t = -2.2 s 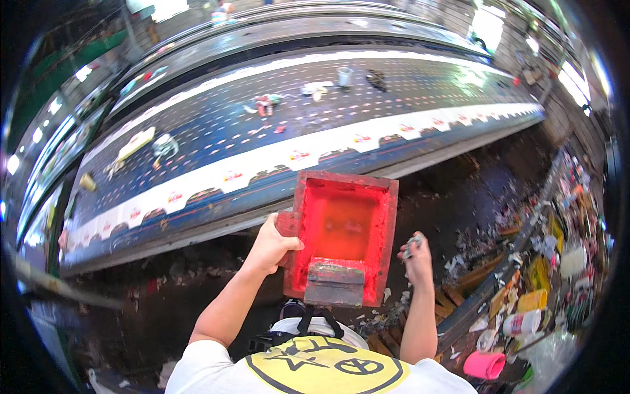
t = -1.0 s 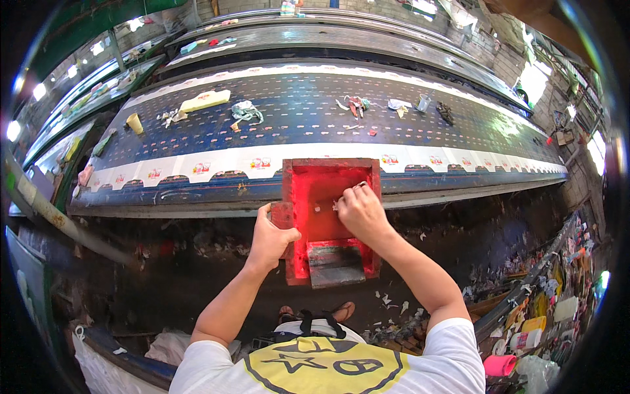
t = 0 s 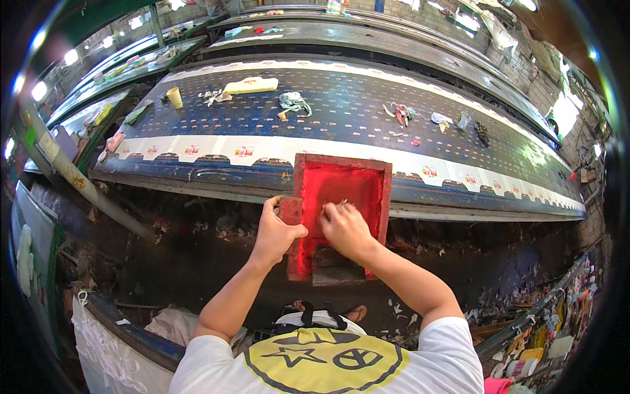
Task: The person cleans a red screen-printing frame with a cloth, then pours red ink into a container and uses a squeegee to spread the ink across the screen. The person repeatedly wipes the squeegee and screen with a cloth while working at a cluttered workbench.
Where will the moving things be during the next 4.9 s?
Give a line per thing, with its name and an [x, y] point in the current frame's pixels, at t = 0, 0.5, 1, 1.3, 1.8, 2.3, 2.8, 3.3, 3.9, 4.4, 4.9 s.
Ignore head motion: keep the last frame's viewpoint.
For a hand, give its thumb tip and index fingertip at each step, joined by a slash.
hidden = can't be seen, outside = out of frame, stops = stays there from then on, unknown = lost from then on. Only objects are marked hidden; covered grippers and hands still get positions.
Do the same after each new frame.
red screen-printing frame: [341, 217] [330, 213] [373, 221] [403, 231] [413, 220] [409, 213] [400, 207] [419, 216] [498, 271] [519, 309] [528, 291]
small ink-covered squeegee: [338, 267] [330, 258] [364, 273] [388, 279] [403, 270] [393, 259] [380, 255] [409, 264] [477, 301] [497, 322] [511, 295]
small crumpled grey cloth: [341, 204] [353, 219] [425, 230] [454, 234] [487, 238] [425, 205] [406, 209] [502, 246] hidden hidden outside
left hand: [306, 228]/[288, 200] [295, 226]/[276, 197] [330, 229]/[321, 199] [364, 233]/[358, 203] [376, 228]/[366, 193] [377, 222]/[361, 186] [366, 218]/[350, 183] [385, 221]/[376, 191] [482, 257]/[482, 241] [513, 288]/[517, 278] [526, 270]/[529, 265]
right hand: [326, 221]/[330, 221] [360, 229]/[356, 220] [400, 232]/[396, 226] [440, 235]/[432, 228] [497, 240]/[499, 234] [410, 231]/[411, 224] [394, 241]/[392, 226] [520, 246]/[521, 240] [514, 294]/[505, 278] [514, 332]/[516, 307] outside

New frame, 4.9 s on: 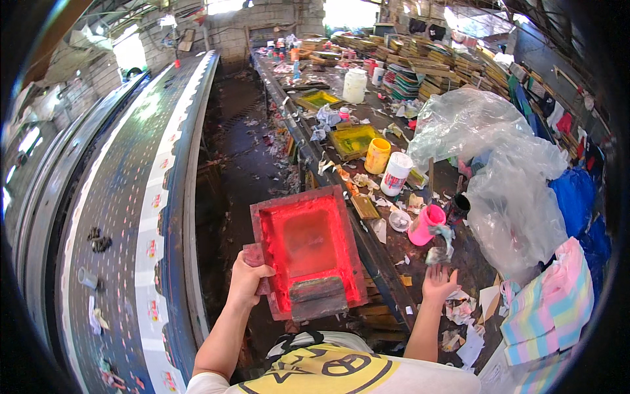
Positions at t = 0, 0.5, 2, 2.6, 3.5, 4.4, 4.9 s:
red screen-printing frame: [308, 252] [284, 220] [275, 122] [244, 99] [242, 76] [240, 55] [238, 51]
small ink-covered squeegee: [317, 296] [286, 262] [273, 137] [246, 107] [243, 80] [240, 57] [236, 54]
small crumpled grey cloth: [439, 246] [407, 198] hidden hidden hidden hidden hidden
left hand: [275, 269]/[264, 251] [253, 231]/[247, 215] [258, 124]/[255, 122] [232, 102]/[227, 103] [234, 78]/[231, 78] [234, 56]/[232, 56] [232, 52]/[231, 52]
right hand: [457, 268]/[443, 259] [365, 253]/[370, 246] [303, 123]/[297, 132] [266, 95]/[260, 103] [257, 74]/[253, 79] [251, 54]/[249, 58] [246, 50]/[244, 53]

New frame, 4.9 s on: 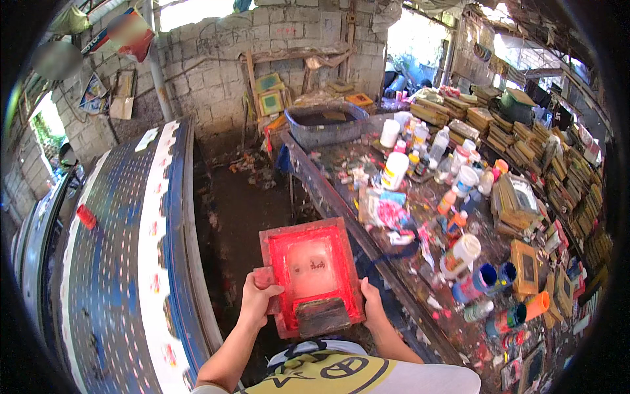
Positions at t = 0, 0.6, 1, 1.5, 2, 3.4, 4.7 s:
red screen-printing frame: [311, 276] [258, 167] [248, 138] [235, 117] [225, 115] [157, 162] [116, 213]
small ink-covered squeegee: [322, 315] [260, 189] [248, 153] [235, 130] [227, 123] [174, 154] [130, 201]
left hand: [281, 288]/[269, 274] [237, 171]/[233, 166] [231, 140]/[227, 138] [222, 120]/[219, 119] [213, 118]/[209, 118] [164, 165]/[158, 174] [121, 217]/[117, 226]
right hand: [366, 278]/[348, 281] [293, 170]/[283, 177] [275, 141]/[268, 147] [257, 117]/[251, 122] [244, 111]/[240, 118] [152, 157]/[155, 164] [101, 218]/[95, 208]

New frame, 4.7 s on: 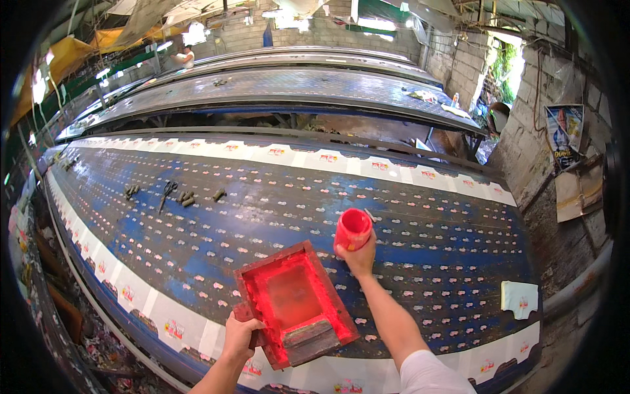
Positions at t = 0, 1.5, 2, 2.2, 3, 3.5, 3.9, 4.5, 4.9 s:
red screen-printing frame: [296, 303] hidden hidden hidden [47, 319] [36, 286] [33, 271] hidden hidden
small ink-covered squeegee: [311, 341] outside outside outside [61, 325] [46, 290] [41, 273] [32, 270] [30, 269]
red ink jar: [352, 231] outside [110, 382] [91, 358] [50, 294] [44, 266] [35, 250] [26, 261] hidden
right hand: [339, 246]/[368, 225] outside [126, 393]/[115, 367] [105, 371]/[98, 345] [56, 306]/[56, 290] [49, 274]/[49, 262] [39, 257]/[39, 248] [30, 267]/[28, 259] unknown

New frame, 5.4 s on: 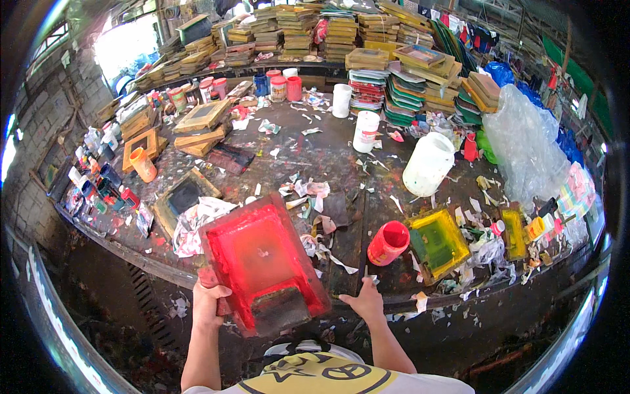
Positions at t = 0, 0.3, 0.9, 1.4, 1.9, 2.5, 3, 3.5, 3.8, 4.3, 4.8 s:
red screen-printing frame: [263, 263] [246, 255] [268, 247] [329, 242] [337, 247] stops
small ink-covered squeegee: [279, 309] [262, 301] [274, 296] [328, 278] [335, 276] [328, 267] [328, 248] [328, 253] [331, 257] [364, 202] [406, 210]
long dark flat board: [349, 246] [346, 239] [317, 176] [305, 192] stops
left hand: [230, 292]/[223, 266] [212, 284]/[206, 256] [230, 268]/[229, 239] [302, 245]/[296, 228] [312, 243]/[308, 236] [302, 262]/[290, 249] [314, 285]/[293, 255] [315, 285]/[293, 255] [301, 281]/[288, 251] [291, 262]/[281, 240] [358, 240]/[367, 211]
right hand: [342, 300]/[368, 277] [332, 288]/[360, 260] [314, 243]/[319, 234] [390, 282]/[394, 274] [397, 263]/[413, 245] [336, 279]/[337, 268] [326, 252]/[331, 243] [326, 255]/[332, 251] [325, 250]/[333, 249] [366, 189]/[363, 191] [421, 209]/[420, 205]

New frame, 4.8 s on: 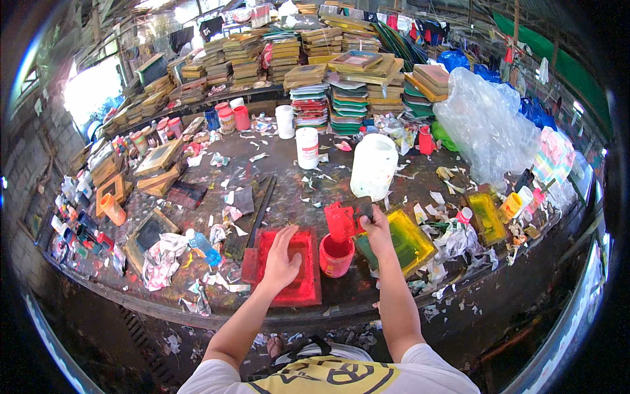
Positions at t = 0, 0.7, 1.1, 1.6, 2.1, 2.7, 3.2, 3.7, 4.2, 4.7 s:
small ink-covered squeegee: [348, 219] [345, 221] [345, 210] [355, 208] [351, 211] [349, 216] [347, 213] [358, 205] [359, 209] [357, 212]
left hand: [296, 256]/[298, 227] [314, 233]/[340, 209] [315, 246]/[345, 230] [320, 268]/[340, 241] [327, 267]/[334, 246] [319, 248]/[317, 223] [309, 228]/[334, 201] [322, 267]/[336, 246] [331, 264]/[331, 247] [327, 265]/[331, 250]
right hand: [359, 216]/[360, 211] [356, 214]/[353, 210] [359, 207]/[354, 202] [368, 206]/[363, 199] [363, 208]/[359, 203] [361, 213]/[357, 208] [359, 208]/[355, 202] [371, 203]/[367, 196] [371, 208]/[369, 199] [369, 210]/[365, 204]

